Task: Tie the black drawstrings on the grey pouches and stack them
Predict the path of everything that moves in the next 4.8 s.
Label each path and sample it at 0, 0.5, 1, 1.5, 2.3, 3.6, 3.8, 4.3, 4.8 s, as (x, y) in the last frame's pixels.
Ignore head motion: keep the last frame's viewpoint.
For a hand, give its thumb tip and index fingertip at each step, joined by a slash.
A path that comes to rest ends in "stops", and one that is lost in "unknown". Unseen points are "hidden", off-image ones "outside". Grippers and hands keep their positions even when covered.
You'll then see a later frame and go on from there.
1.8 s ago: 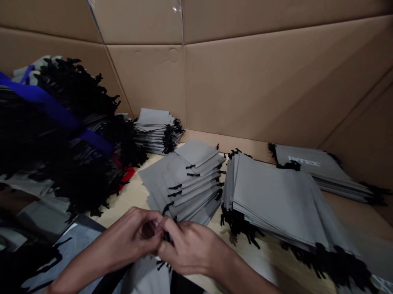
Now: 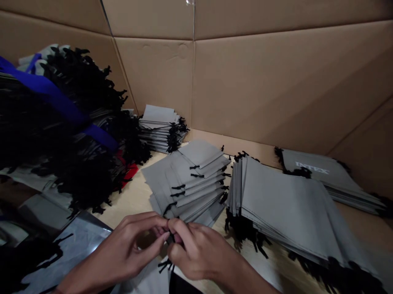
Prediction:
black drawstring of a grey pouch: (171, 236) (171, 237) (171, 232) (169, 224) (162, 222) (150, 221) (151, 222) (151, 220) (150, 224)
left hand: (166, 235)/(173, 233) (167, 233)/(170, 242) (170, 229)/(173, 231) (165, 223)/(168, 224) (161, 226)/(165, 217) (150, 227)/(156, 217) (152, 227)/(158, 216) (148, 228)/(154, 218) (150, 226)/(153, 220)
right hand: (175, 243)/(171, 247) (172, 245)/(169, 248) (171, 241)/(168, 243) (180, 233)/(171, 224) (174, 228)/(164, 217) (160, 220)/(157, 212) (160, 220)/(157, 214) (160, 221)/(157, 214) (170, 221)/(159, 217)

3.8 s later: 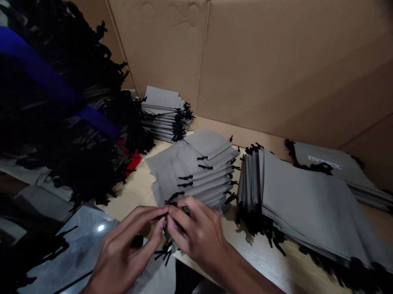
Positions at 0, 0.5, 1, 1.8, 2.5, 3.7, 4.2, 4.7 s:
black drawstring of a grey pouch: (161, 217) (162, 215) (160, 219) (163, 221) (167, 214) (160, 227) (169, 219) (169, 219)
black drawstring of a grey pouch: (163, 253) (163, 253) (163, 253) (163, 253) (163, 253) (161, 247) (170, 235) (171, 238)
left hand: (162, 222)/(168, 212) (158, 224)/(165, 214) (160, 222)/(163, 216) (159, 221)/(145, 247) (163, 222)/(159, 236) (153, 261)/(168, 248) (168, 252)/(171, 237) (161, 245)/(173, 235)
right hand: (171, 216)/(167, 209) (171, 217)/(166, 209) (181, 217)/(169, 212) (180, 218)/(172, 216) (174, 223)/(174, 224) (172, 229)/(171, 225) (175, 271)/(172, 254) (183, 265)/(182, 248)

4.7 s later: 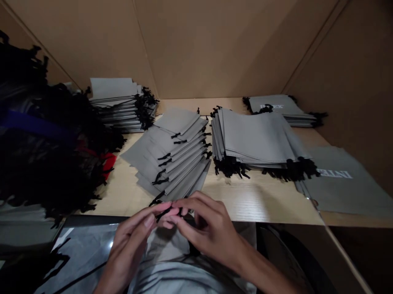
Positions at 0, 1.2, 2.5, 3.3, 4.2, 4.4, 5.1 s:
black drawstring of a grey pouch: (168, 212) (175, 211) (176, 216) (178, 214) (178, 218) (180, 219) (184, 220)
left hand: (153, 215)/(164, 206) (172, 209)/(170, 202) (172, 210)/(171, 203) (175, 212)/(174, 206) (175, 216)/(175, 214) (177, 216)/(176, 216) (181, 216)/(179, 215)
right hand: (175, 219)/(170, 208) (185, 219)/(180, 207) (184, 220)/(175, 209) (187, 215)/(183, 208) (186, 218)/(183, 211) (187, 217)/(184, 212) (191, 220)/(186, 215)

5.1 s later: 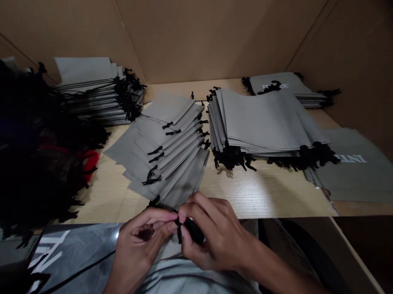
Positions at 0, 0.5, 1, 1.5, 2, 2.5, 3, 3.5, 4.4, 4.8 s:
black drawstring of a grey pouch: (179, 227) (179, 226) (176, 229) (176, 235) (172, 239) (164, 235) (163, 232) (164, 230) (174, 229) (176, 230)
left hand: (176, 222)/(174, 220) (170, 226)/(173, 225) (169, 226)/(173, 227) (172, 232)/(171, 233) (170, 228)/(171, 233) (162, 222)/(169, 227) (158, 233)/(157, 227) (162, 222)/(162, 225) (163, 226)/(169, 227) (163, 225)/(169, 228)
right hand: (187, 226)/(181, 222) (188, 228)/(181, 223) (186, 230)/(178, 224) (186, 236)/(176, 228) (181, 235)/(172, 231) (175, 229)/(162, 226) (172, 229)/(163, 225) (174, 226)/(163, 223) (186, 228)/(176, 226) (184, 228)/(177, 226)

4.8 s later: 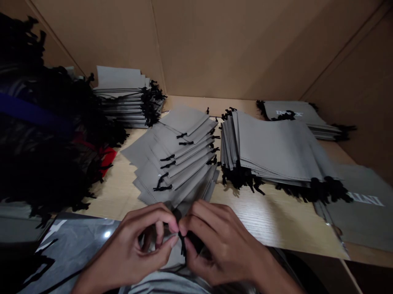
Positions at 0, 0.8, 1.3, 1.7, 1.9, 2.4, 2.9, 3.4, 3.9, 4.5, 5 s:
black drawstring of a grey pouch: (182, 238) (182, 239) (180, 240) (178, 238) (174, 230) (169, 215) (165, 217) (162, 225) (162, 219) (158, 218) (158, 217)
left hand: (169, 231)/(176, 235) (170, 233)/(177, 237) (171, 237)/(177, 236) (176, 236)/(175, 232) (178, 222)/(173, 225) (168, 205)/(174, 210) (159, 217)/(159, 221) (142, 221)/(137, 235) (158, 229)/(161, 220) (147, 225)/(155, 227) (160, 228)/(161, 208)
right hand: (190, 237)/(183, 234) (191, 238)/(184, 235) (189, 236)/(181, 234) (188, 236)/(180, 233) (182, 232)/(176, 225) (175, 217)/(171, 213) (174, 220)/(169, 202) (174, 223)/(169, 215) (174, 223)/(166, 216) (169, 222)/(163, 216) (171, 222)/(163, 216)

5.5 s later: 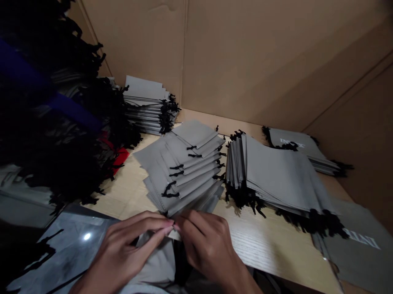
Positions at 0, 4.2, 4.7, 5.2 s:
black drawstring of a grey pouch: (173, 222) (187, 236) (186, 237) (186, 240)
left hand: (163, 228)/(172, 231) (181, 238)/(177, 230) (179, 238)/(178, 229) (177, 245)/(178, 237)
right hand: (183, 226)/(176, 229) (196, 242)/(194, 240) (197, 247)/(195, 240) (199, 251)/(193, 241)

